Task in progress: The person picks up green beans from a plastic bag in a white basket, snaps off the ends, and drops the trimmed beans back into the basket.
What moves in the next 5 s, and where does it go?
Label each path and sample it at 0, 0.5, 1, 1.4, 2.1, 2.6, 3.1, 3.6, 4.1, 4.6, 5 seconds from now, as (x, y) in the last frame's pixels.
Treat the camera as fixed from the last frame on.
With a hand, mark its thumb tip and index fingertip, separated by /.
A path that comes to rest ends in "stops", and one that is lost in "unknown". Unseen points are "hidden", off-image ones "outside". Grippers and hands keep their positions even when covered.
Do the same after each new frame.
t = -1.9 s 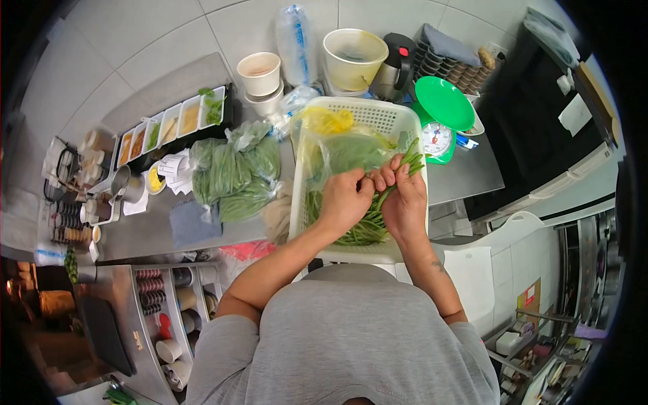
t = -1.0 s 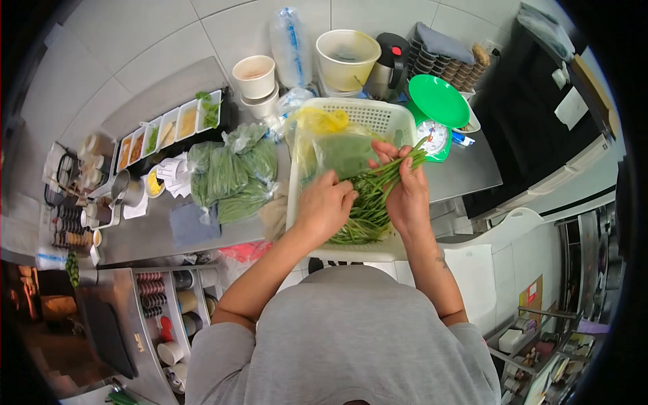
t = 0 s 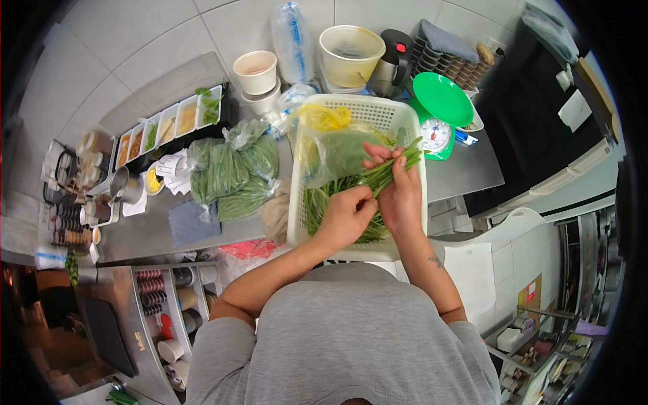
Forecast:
clear plastic bag of green beans: (342, 151) (342, 151) (361, 145) (369, 144) (369, 133) stops
bunch of green beans: (388, 171) (360, 184) (301, 171) hidden hidden hidden hidden hidden hidden hidden hidden
left hand: (370, 203)/(369, 207) (351, 197)/(355, 166) (286, 189)/(291, 176) (373, 138)/(379, 132) (390, 217)/(387, 200) (377, 196)/(370, 186) (360, 185)/(354, 173) (358, 176)/(354, 170) (361, 185)/(357, 179) (342, 143)/(342, 140) (342, 158)/(344, 154)
right hand: (403, 154)/(394, 153) (371, 171)/(356, 155) (324, 168)/(338, 133) (376, 117)/(372, 121) (399, 195)/(395, 189) (410, 186)/(403, 173) (357, 195)/(356, 158) (349, 201)/(349, 167) (352, 207)/(358, 156) (348, 190)/(341, 190) (350, 191)/(339, 191)

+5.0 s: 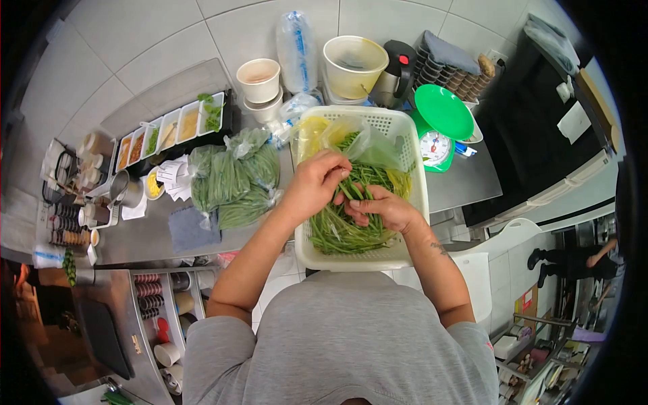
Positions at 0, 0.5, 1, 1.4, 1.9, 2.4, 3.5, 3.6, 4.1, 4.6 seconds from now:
bunch of green beans: (356, 190) (357, 190) (365, 202) (372, 191) (369, 195) (367, 194) (378, 221) (376, 219) (373, 200) (372, 203)
left hand: (344, 171)/(346, 168) (334, 176)/(335, 171) (344, 183)/(344, 179) (330, 195)/(334, 184) (336, 188)/(335, 188) (332, 190)/(335, 175) (362, 209)/(364, 204) (362, 202)/(360, 198) (352, 184)/(352, 174) (351, 184)/(348, 181)
right hand: (351, 204)/(340, 203) (346, 194)/(352, 190) (359, 192)/(355, 198) (362, 188)/(358, 187) (355, 197)/(352, 200) (356, 199)/(353, 203) (362, 214)/(357, 212) (362, 211)/(357, 207) (362, 210)/(353, 211) (361, 213)/(352, 212)

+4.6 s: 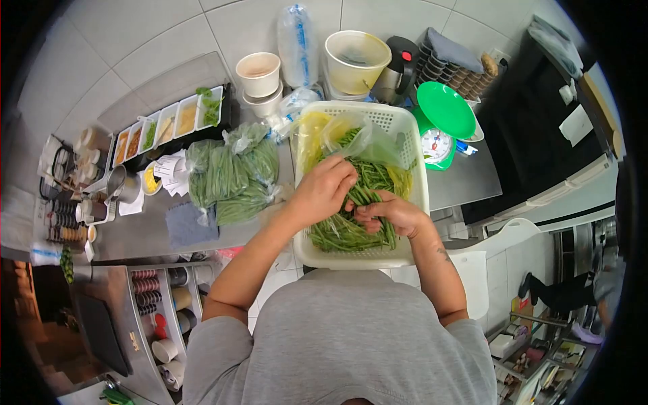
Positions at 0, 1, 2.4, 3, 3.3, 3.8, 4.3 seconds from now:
bunch of green beans: (373, 200) (385, 181) (381, 177) (379, 176) (382, 174) stops
left hand: (352, 181)/(349, 178) (355, 194)/(349, 196) (327, 173)/(326, 171) (335, 180)/(331, 184) (335, 188)/(327, 189) (345, 182)/(348, 179) (351, 185)/(346, 187)
right hand: (361, 210)/(353, 209) (380, 164)/(374, 159) (382, 165)/(378, 164) (376, 170)/(376, 167) unknown

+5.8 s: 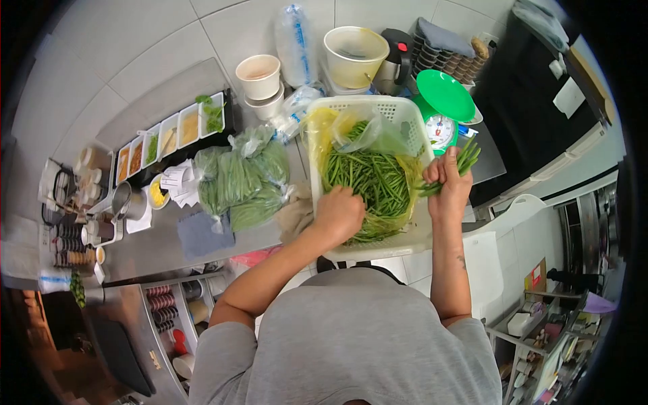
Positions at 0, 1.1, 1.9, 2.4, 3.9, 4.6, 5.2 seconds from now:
bunch of green beans: (453, 170) (403, 161) (397, 181) (385, 177) (385, 182) (410, 163) (411, 163)
left hand: (356, 207)/(357, 202) (377, 189)/(373, 184) (363, 174)/(361, 168) (361, 182)/(363, 176) (373, 173)/(371, 177) (389, 186)/(390, 178) (373, 161)/(375, 157)
right hand: (451, 149)/(444, 157) (391, 161)/(381, 164) (386, 190)/(383, 195) (373, 192)/(378, 196) (374, 192)/(371, 192) (409, 148)/(400, 148) (404, 152)/(397, 153)

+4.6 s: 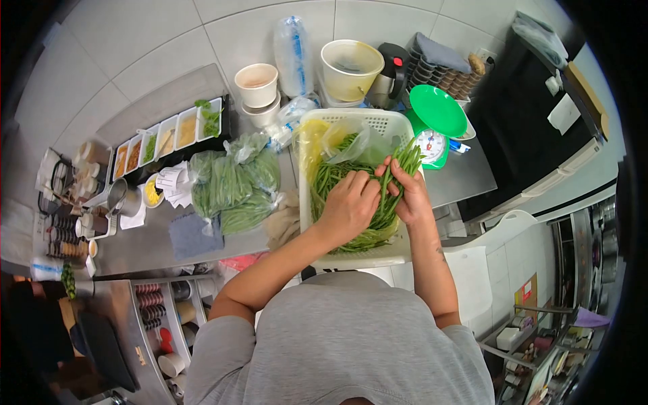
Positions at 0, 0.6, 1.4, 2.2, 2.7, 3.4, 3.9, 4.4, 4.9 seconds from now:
bunch of green beans: (396, 176) (396, 176) (408, 179) (406, 178) (399, 187) (405, 176) (394, 181) (355, 175) (349, 166)
left hand: (374, 198)/(374, 190) (360, 173)/(362, 169) (347, 179)/(345, 186) (359, 190)/(356, 193) (354, 179)/(348, 186) (377, 203)/(369, 204) (359, 179)/(349, 160) (351, 193)/(352, 166) (342, 166)/(343, 163)
right hand: (395, 162)/(387, 161) (390, 166)/(383, 166) (421, 162)/(413, 160) (408, 164)/(396, 166) (393, 175)/(384, 180) (413, 160)/(403, 161) (402, 164)/(390, 166) (350, 169)/(340, 165) (351, 143)/(356, 146)

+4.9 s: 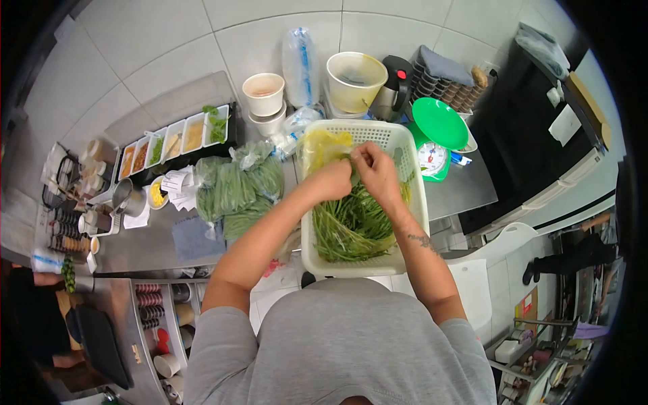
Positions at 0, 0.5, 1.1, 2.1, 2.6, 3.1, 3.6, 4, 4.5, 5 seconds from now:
clear plastic bag of green beans: (355, 160) (370, 172) (365, 167) (366, 171) (364, 170) (364, 171) (364, 170) (363, 171) (367, 165) (447, 98)
left hand: (344, 177)/(345, 173) (369, 168)/(373, 165) (355, 180)/(351, 165) (345, 198)/(344, 174) (343, 201)/(342, 188) (344, 202)/(342, 189) (345, 201)/(343, 189) (344, 202)/(343, 188) (342, 153)/(339, 149) (437, 70)/(433, 62)
right hand: (353, 153)/(358, 157) (366, 165)/(363, 162) (419, 157)/(396, 144) (417, 159)/(401, 152) (414, 160)/(398, 158) (411, 162)/(398, 158) (412, 160)/(383, 178) (411, 161)/(383, 179) (400, 174)/(387, 179) (397, 175)/(383, 181)

